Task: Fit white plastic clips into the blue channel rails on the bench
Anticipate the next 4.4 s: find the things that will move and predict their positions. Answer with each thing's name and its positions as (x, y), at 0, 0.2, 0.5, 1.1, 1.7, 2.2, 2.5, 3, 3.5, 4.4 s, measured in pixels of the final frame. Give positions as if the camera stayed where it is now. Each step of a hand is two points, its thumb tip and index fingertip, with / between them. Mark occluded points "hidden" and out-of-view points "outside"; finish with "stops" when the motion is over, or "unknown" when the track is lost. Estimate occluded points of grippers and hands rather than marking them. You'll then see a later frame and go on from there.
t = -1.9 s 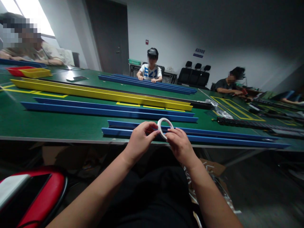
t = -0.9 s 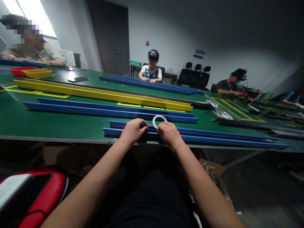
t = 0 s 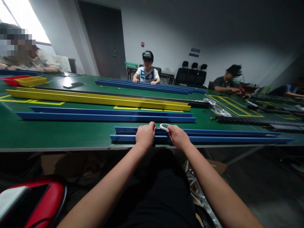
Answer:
long blue channel rail: (196, 136) (200, 136) (202, 137) (201, 138) (209, 138) (216, 137) (211, 138) (212, 137) (211, 137) (214, 137)
left hand: (156, 128)/(155, 127) (162, 129)/(161, 129) (150, 129)/(149, 130) (129, 128)/(129, 130) (141, 128)/(141, 129) (153, 129)/(153, 130) (146, 130)/(145, 132) (144, 132)/(142, 135) (143, 131)/(141, 134) (143, 132)/(145, 129)
right hand: (168, 131)/(167, 131) (174, 131)/(172, 130) (165, 134)/(160, 130) (150, 129)/(145, 126) (164, 129)/(159, 126) (175, 129)/(167, 123) (171, 131)/(159, 127) (166, 134)/(158, 133) (162, 134)/(158, 135) (161, 135)/(159, 135)

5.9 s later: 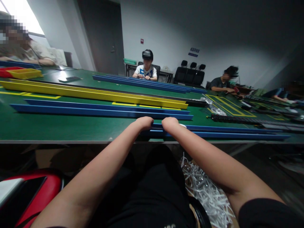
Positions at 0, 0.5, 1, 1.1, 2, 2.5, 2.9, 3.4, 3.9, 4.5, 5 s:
white tape roll: (181, 127) (178, 128) (174, 128) (171, 129) (174, 126) (177, 127) (180, 128) (183, 129) (181, 128) (180, 127) (179, 126)
long blue channel rail: (208, 133) (208, 133) (203, 133) (198, 133) (188, 132) stops
left hand: (151, 128)/(152, 127) (164, 129)/(162, 127) (153, 129)/(152, 127) (145, 128)/(144, 127) (142, 128)/(143, 126) (153, 129)/(152, 127) (153, 129)/(152, 126) (155, 129)/(154, 127) (162, 130)/(161, 127) stops

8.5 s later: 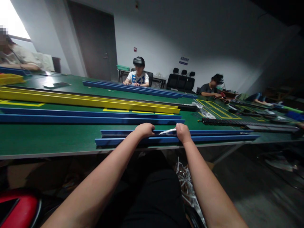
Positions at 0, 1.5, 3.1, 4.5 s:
white tape roll: (173, 131) (156, 131) (174, 133) hidden
long blue channel rail: (178, 137) (163, 137) (161, 138) (158, 138)
left hand: (154, 135)/(153, 133) (139, 135)/(136, 134) (136, 135)/(135, 133) (152, 135)/(152, 133)
right hand: (177, 124)/(175, 130) (157, 124)/(159, 130) (161, 133)/(160, 132) unknown

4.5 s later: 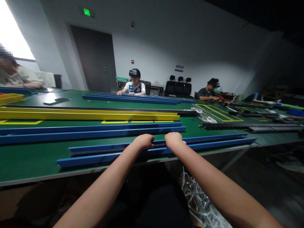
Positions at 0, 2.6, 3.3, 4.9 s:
white tape roll: hidden (175, 144) (163, 148) (173, 145)
long blue channel rail: (159, 149) (138, 152) (127, 155) (117, 155)
left hand: (153, 146)/(152, 144) (154, 147)/(153, 145) (150, 148)/(146, 147) (149, 149)/(148, 146)

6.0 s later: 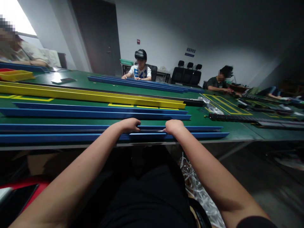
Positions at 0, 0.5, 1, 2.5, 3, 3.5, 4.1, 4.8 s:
white tape roll: (169, 132) (180, 129) (179, 129) (175, 129) (174, 129) stops
long blue channel rail: (113, 134) (115, 133) (115, 133) (100, 133) (103, 133) (103, 133) (104, 133) (99, 133)
left hand: (139, 130)/(138, 129) (141, 130)/(140, 129) (160, 132)/(157, 129) (138, 130)/(136, 128) (144, 130)/(141, 129) (159, 130)/(158, 128) (157, 131)/(155, 129) (145, 130)/(144, 128)
right hand: (163, 131)/(168, 128) (167, 128)/(167, 128) (167, 128)/(166, 128) (160, 130)/(162, 127) (162, 127)/(161, 127) (161, 126)/(160, 126) (161, 129)/(166, 130) (165, 126)/(169, 127)

